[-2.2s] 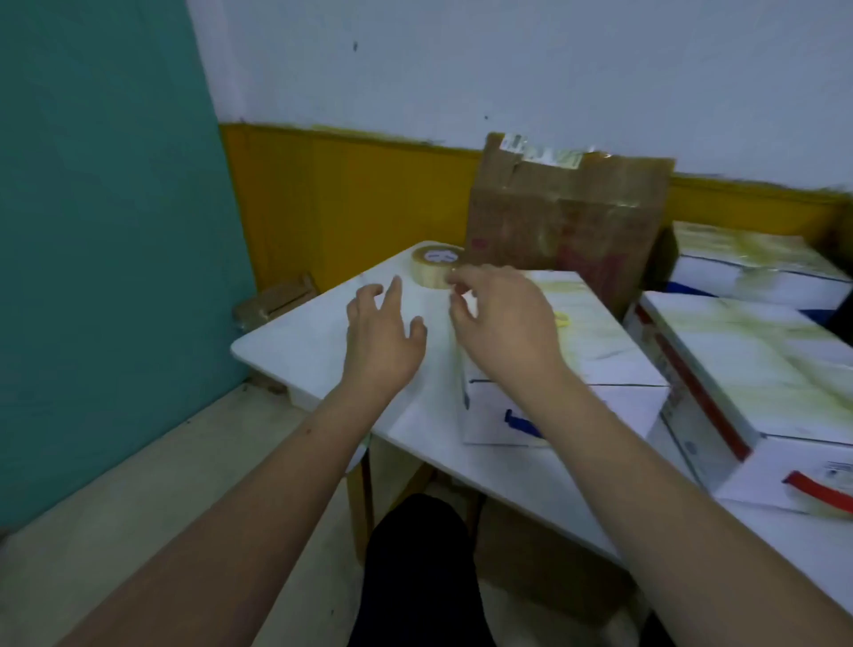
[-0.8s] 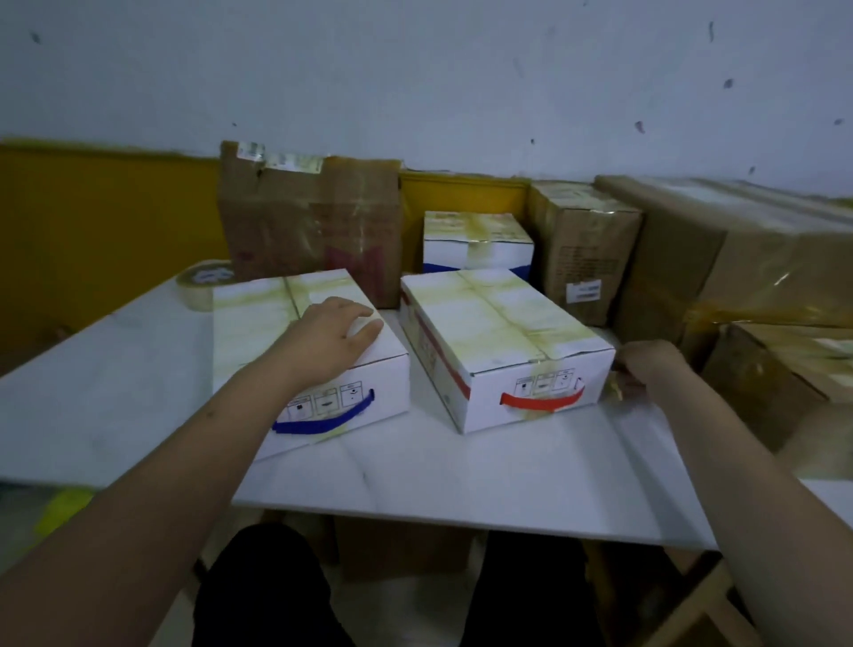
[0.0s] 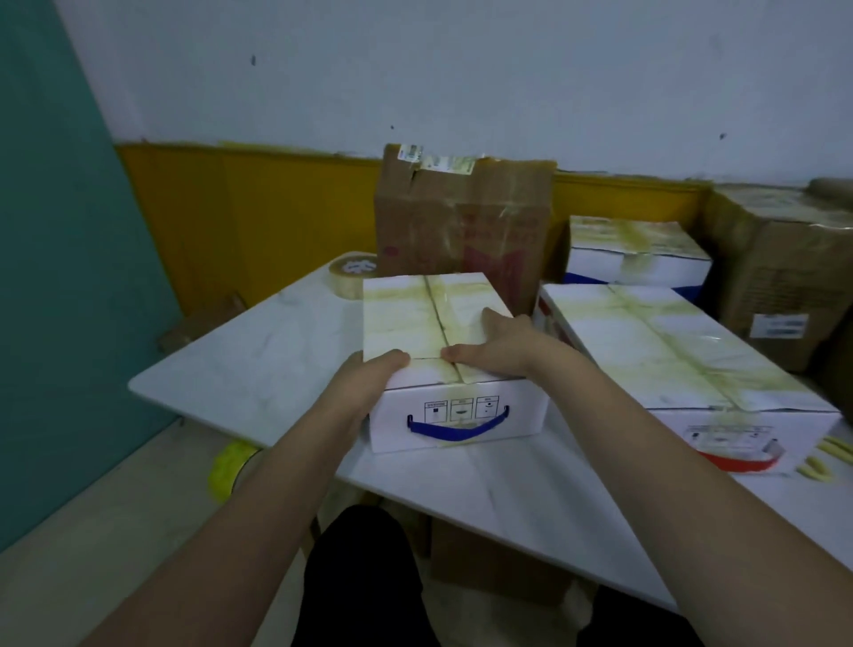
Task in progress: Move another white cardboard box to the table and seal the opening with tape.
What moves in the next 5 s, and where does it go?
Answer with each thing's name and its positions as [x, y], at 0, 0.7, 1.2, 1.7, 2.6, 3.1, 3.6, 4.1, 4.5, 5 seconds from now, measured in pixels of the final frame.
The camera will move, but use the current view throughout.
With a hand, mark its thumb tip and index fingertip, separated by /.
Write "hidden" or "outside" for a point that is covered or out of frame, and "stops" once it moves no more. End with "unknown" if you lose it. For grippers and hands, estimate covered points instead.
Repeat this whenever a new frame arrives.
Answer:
yellow-handled scissors: [817, 458] [817, 458] [817, 458] [817, 458] [817, 458] [817, 458] [799, 463] outside outside [649, 347]
white box with blue handle: [449, 358] [467, 318] [480, 338] [476, 341] [428, 349] stops
white box with red handle: [680, 374] [680, 374] [680, 374] [680, 374] [650, 322] [613, 368] [623, 368] [687, 408] [741, 417] [792, 390]
left hand: [409, 351]/[401, 358] [403, 333]/[395, 305] [435, 272]/[441, 274] [538, 312]/[543, 235] [733, 253]/[674, 210] [658, 419]/[617, 337] [656, 431]/[621, 343] [724, 488]/[685, 381] [794, 501]/[750, 390] [519, 288]/[500, 265]
right hand: [439, 348]/[489, 308] [504, 334]/[533, 279] [518, 340]/[521, 307] [531, 315]/[510, 315] [689, 357]/[664, 370] [727, 355]/[699, 375] [792, 444]/[796, 448] outside outside [618, 311]/[626, 300]

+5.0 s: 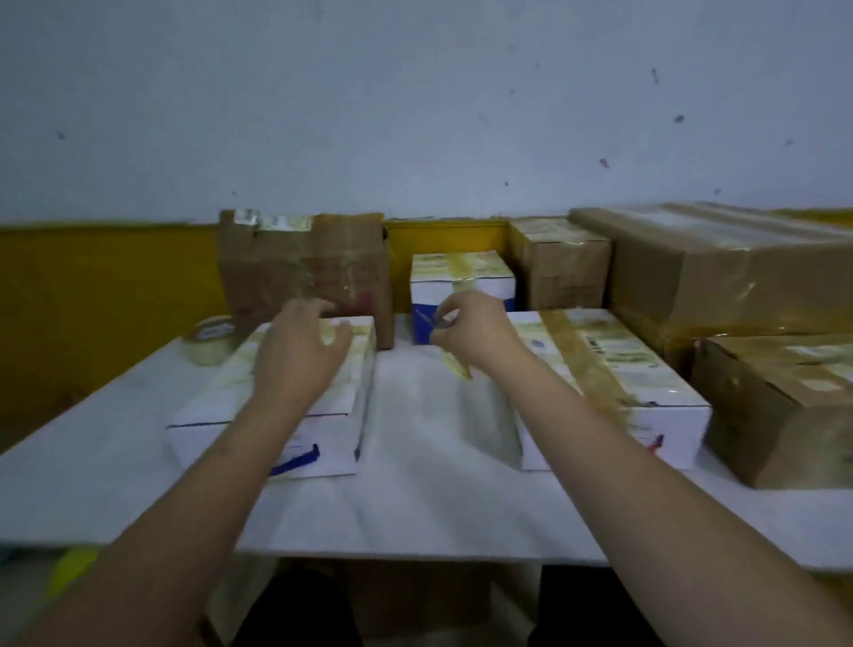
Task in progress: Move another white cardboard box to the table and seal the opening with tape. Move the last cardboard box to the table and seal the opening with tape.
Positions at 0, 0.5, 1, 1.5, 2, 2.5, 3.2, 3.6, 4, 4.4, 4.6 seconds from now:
yellow-handled scissors: [453, 352] [482, 377] [415, 294] [367, 283] [351, 304] [378, 336] [400, 349] [413, 357] stops
white box with blue handle: [283, 396] [366, 399] [435, 386] stops
brown cardboard box with red print: [307, 277] [307, 277] [307, 277] [302, 282] [261, 304] [237, 338] [221, 349] [224, 359] [239, 354] [234, 352] [240, 346]
yellow tape roll: [73, 571] [73, 571] [73, 571] [73, 571] [73, 571] [73, 571] [73, 571] [73, 571] [73, 571] [52, 610] [19, 599]
left hand: [349, 324]/[333, 307] [341, 368]/[288, 365] [323, 283]/[314, 297] [247, 243]/[225, 257] [187, 268]/[162, 263] [131, 320]/[120, 305] [127, 380]/[125, 331] [127, 379]/[125, 336] [24, 462]/[8, 468] [83, 549]/[82, 557] [49, 542]/[34, 565]
right hand: [431, 328]/[440, 319] [433, 364]/[427, 363] [397, 272]/[410, 288] [353, 243]/[375, 264] [324, 252]/[355, 271] [347, 279]/[367, 306] [150, 278]/[163, 179] [188, 374]/[199, 353] [201, 378]/[192, 318] [195, 381]/[178, 340] [112, 484]/[79, 477]

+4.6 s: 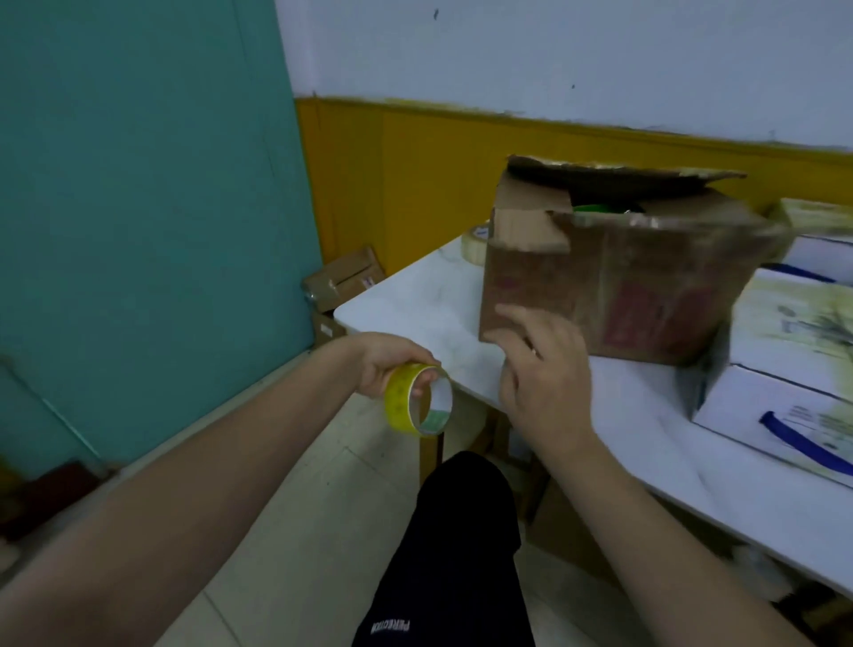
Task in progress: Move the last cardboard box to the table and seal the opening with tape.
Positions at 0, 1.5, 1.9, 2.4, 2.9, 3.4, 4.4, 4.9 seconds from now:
brown cardboard box with red print: [613, 269] [613, 269] [615, 249] [599, 270] [604, 258] [609, 242] stops
yellow tape roll: [418, 399] [515, 315] [669, 240] [627, 239] [610, 251] [574, 254] [563, 234] [534, 239]
left hand: [436, 368]/[433, 381] [504, 237]/[484, 234] [600, 101]/[593, 167] [575, 258]/[570, 201] [565, 243]/[575, 210] [507, 162]/[515, 179] [561, 180]/[542, 176] [536, 184]/[519, 179]
right hand: [521, 351]/[496, 335] [567, 244]/[560, 239] [729, 118]/[712, 129] [599, 161]/[596, 170] [592, 172]/[595, 185] [534, 186]/[546, 200] [544, 203]/[537, 254] [525, 212]/[501, 257]

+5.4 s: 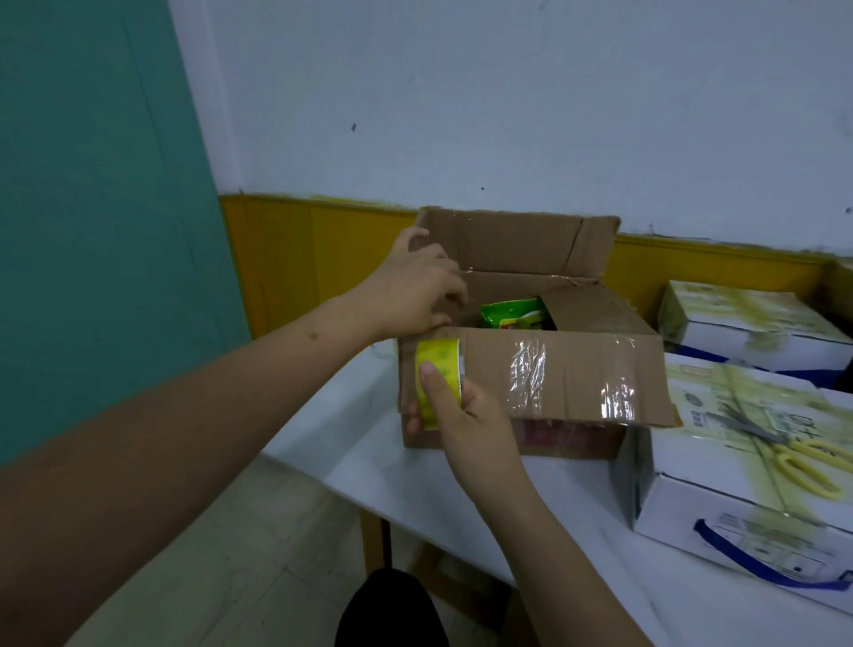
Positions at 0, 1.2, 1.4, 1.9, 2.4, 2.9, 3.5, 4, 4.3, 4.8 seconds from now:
brown cardboard box with red print: [526, 344] [518, 353] [520, 356] [523, 366] [525, 368] [514, 349] [515, 350] [514, 348] [514, 350] [515, 358]
yellow tape roll: [439, 382] [446, 461] [454, 458] [465, 475] [472, 409] [447, 347] [457, 317] [460, 367] [461, 362] [456, 395]
left hand: [450, 315]/[465, 302] [420, 341]/[450, 314] [421, 341]/[451, 313] [443, 382]/[474, 343] [457, 378]/[492, 336] [463, 284]/[452, 324] [464, 250]/[427, 272] [465, 239]/[434, 250] [458, 262]/[469, 222] [462, 300]/[462, 263]
right hand: [423, 363]/[408, 407] [438, 438]/[424, 464] [447, 437]/[434, 466] [456, 439]/[442, 453] [462, 391]/[447, 373] [439, 324]/[422, 316] [442, 312]/[436, 314] [456, 320]/[447, 356] [458, 336]/[444, 373] [460, 357]/[435, 404]

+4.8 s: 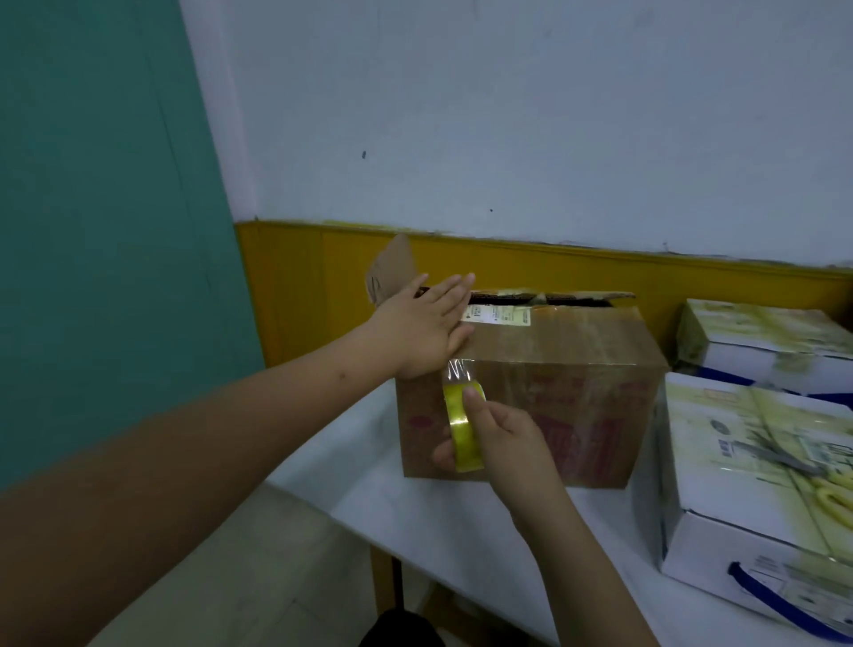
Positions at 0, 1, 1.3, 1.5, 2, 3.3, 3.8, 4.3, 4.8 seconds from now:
yellow-handled scissors: [816, 475] [816, 475] [819, 478] [819, 473] [461, 278] [525, 381] [566, 429] [768, 472] [771, 472]
yellow tape roll: [465, 426] [484, 422] [484, 422] [484, 422] [494, 417] [472, 448] [487, 490] [592, 518] [575, 538]
left hand: [470, 324]/[471, 286] outside [801, 465]/[821, 426] [748, 418]/[771, 389] [499, 349]/[445, 357] [482, 392]/[486, 404] [514, 438]/[508, 452] [624, 478]/[630, 477] [611, 513]/[614, 503]
right hand: [469, 385]/[444, 434] outside [845, 504]/outside [834, 485]/outside [462, 299]/[477, 297] [526, 378]/[540, 423] [570, 443]/[571, 452] [775, 494]/[812, 484] [577, 480]/[593, 481]

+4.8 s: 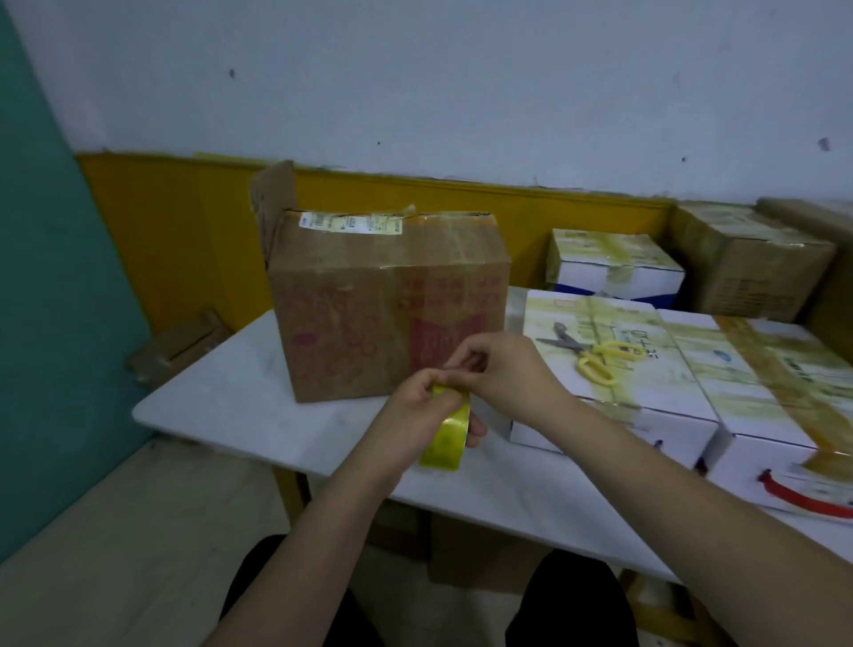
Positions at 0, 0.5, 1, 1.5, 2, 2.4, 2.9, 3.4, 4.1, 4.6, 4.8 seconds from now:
brown cardboard box with red print: [389, 300] [389, 300] [389, 300] [389, 300] [401, 303] [397, 295] [392, 295] [404, 291] stops
yellow tape roll: [446, 428] [355, 526] [368, 523] [363, 513] stops
left hand: [461, 394]/[465, 388] [368, 467]/[344, 440] [361, 460]/[313, 427] [285, 342]/[219, 309] [284, 237]/[281, 229] [270, 213]/[281, 215] [292, 190]/[286, 185] [338, 261]/[276, 179] [355, 250]/[355, 245] [342, 177]/[336, 179] [334, 201]/[321, 177]
right hand: [436, 373]/[450, 372] [353, 435]/[371, 437] [354, 451]/[372, 432] [347, 299]/[350, 295] [325, 289]/[333, 258] [344, 227]/[366, 219] [345, 202]/[366, 239] [404, 244]/[403, 192] [426, 193]/[416, 152] [418, 166]/[440, 211] [415, 147]/[433, 193]

